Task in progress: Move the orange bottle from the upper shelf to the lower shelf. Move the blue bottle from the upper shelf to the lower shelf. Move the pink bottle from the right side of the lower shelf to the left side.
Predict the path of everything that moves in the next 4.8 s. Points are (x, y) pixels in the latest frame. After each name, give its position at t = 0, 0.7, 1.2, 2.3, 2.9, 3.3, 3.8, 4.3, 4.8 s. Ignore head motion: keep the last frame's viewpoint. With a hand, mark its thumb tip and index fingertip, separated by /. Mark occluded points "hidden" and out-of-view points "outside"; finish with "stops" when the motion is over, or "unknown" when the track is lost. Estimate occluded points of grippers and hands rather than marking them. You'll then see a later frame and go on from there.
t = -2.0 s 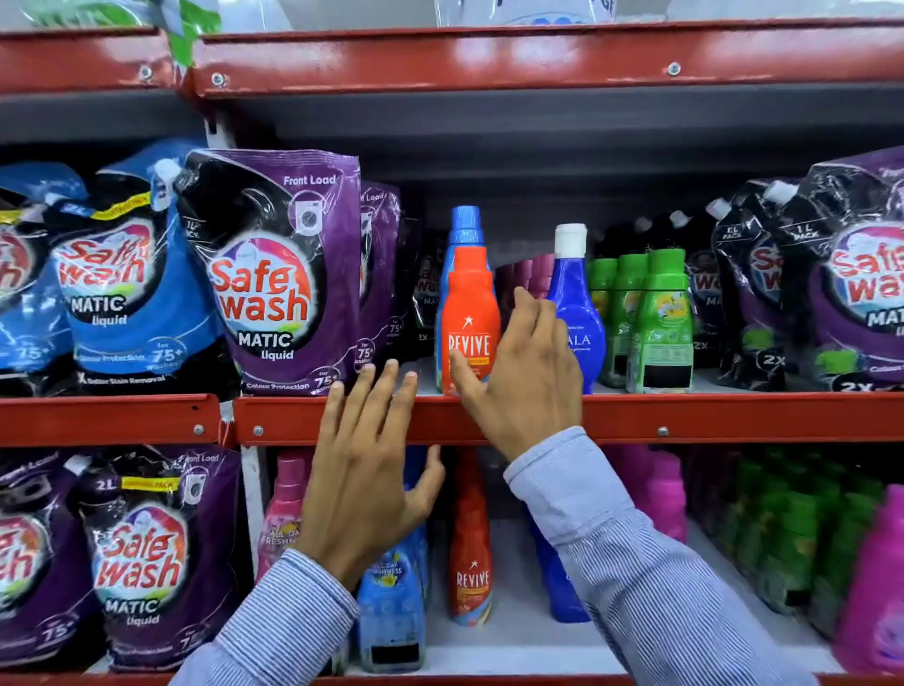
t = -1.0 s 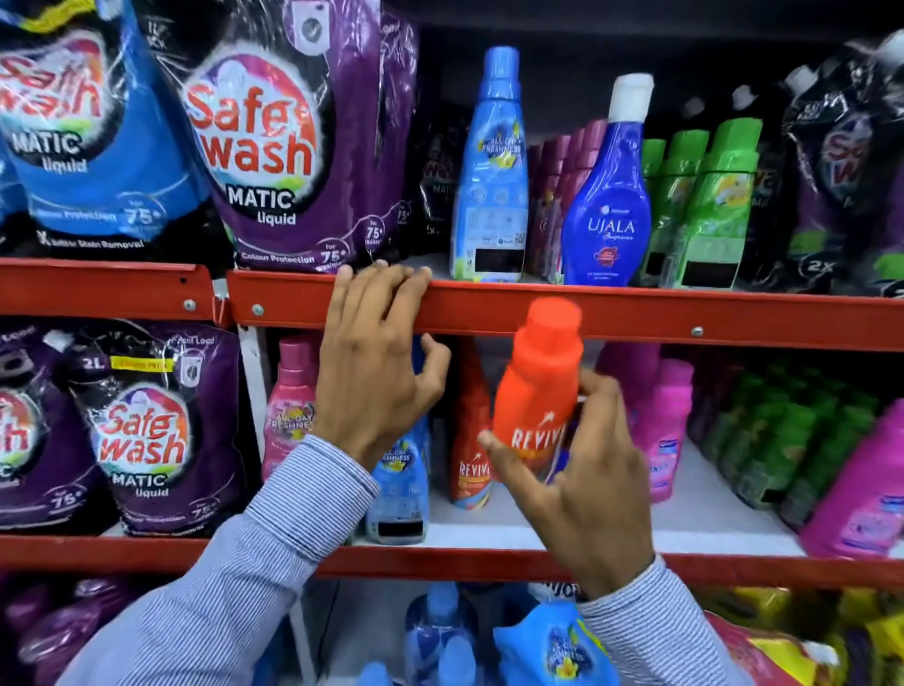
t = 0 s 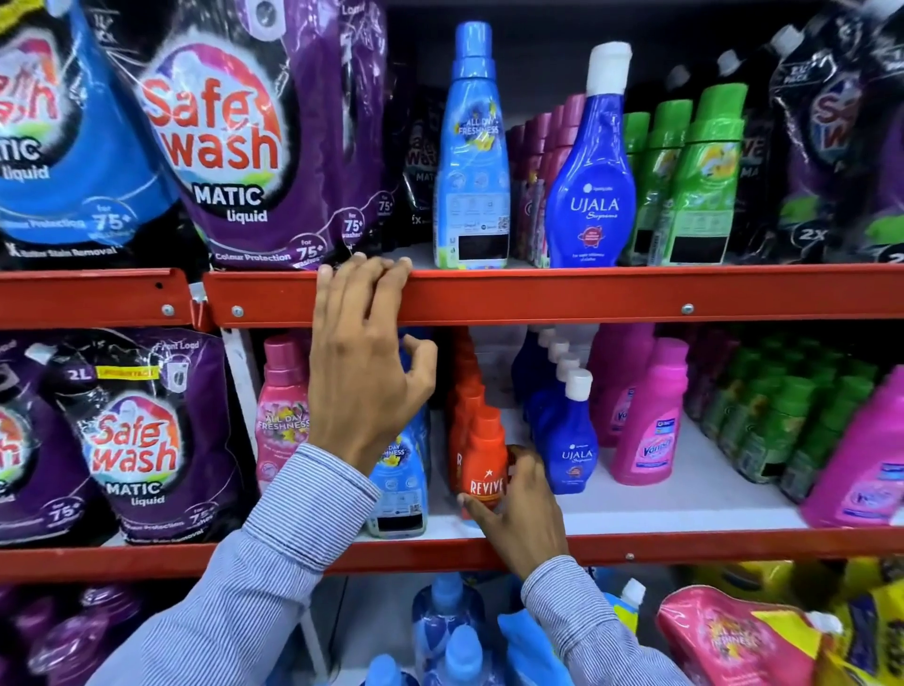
dark blue Ujala bottle with white cap: (593, 175) (593, 175) (615, 156) (585, 447) (590, 457) stops
pink Vanish bottle: (867, 458) (867, 458) (867, 458) (867, 458) (867, 458) (867, 458) outside (803, 420) (687, 438)
left hand: (405, 337)/(396, 264) (492, 341)/(471, 250) (484, 341)/(473, 256) (480, 331)/(469, 263) (561, 414)/(542, 333) (616, 563)/(603, 509) (647, 591)/(627, 537) (645, 591)/(624, 539) (620, 596)/(610, 540)
right hand: (461, 497)/(506, 454) (579, 201)/(662, 169) (556, 189)/(645, 167) (555, 483)/(612, 464) (644, 483)/(692, 454) (757, 473)/(835, 465) (820, 489)/(886, 487) (722, 468)/(783, 448) (644, 484)/(700, 467)

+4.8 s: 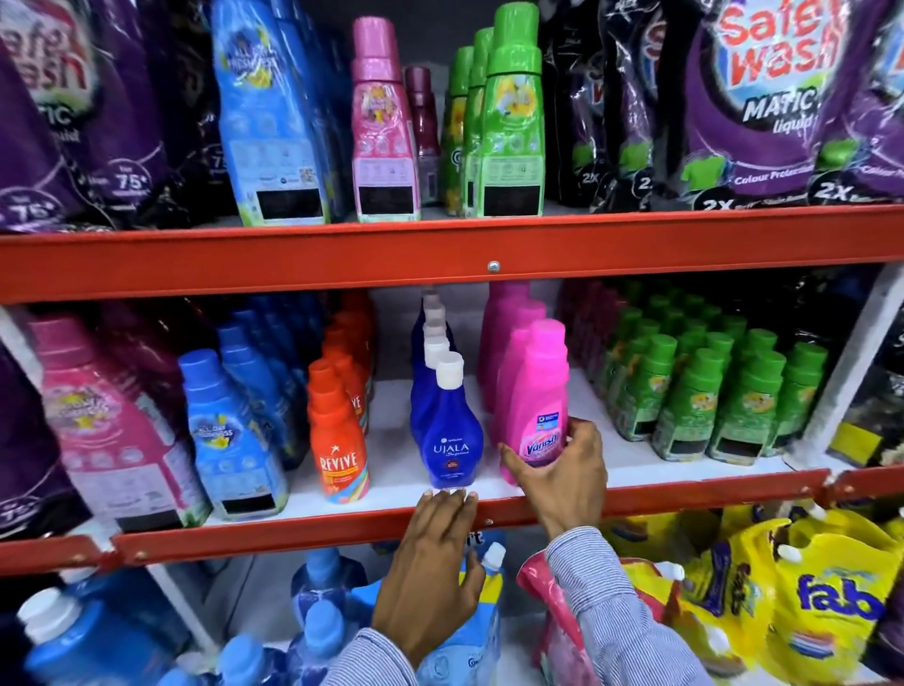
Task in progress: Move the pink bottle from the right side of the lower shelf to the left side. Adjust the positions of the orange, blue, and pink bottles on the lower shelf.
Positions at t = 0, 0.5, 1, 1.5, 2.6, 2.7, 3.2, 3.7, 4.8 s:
left hand: (469, 562)/(471, 507) (420, 534)/(423, 496) (322, 511)/(302, 464) (324, 508)/(306, 456) (392, 503)/(388, 456) (415, 496)/(406, 450) (441, 489)/(420, 437) (440, 490)/(427, 435) (443, 490)/(409, 437)
right hand: (502, 450)/(561, 430) (505, 448)/(532, 426) (356, 486)/(359, 451) (358, 490)/(346, 451) (479, 481)/(487, 449) (473, 484)/(493, 444) (462, 480)/(468, 430) (460, 484)/(468, 427) (464, 489)/(463, 428)

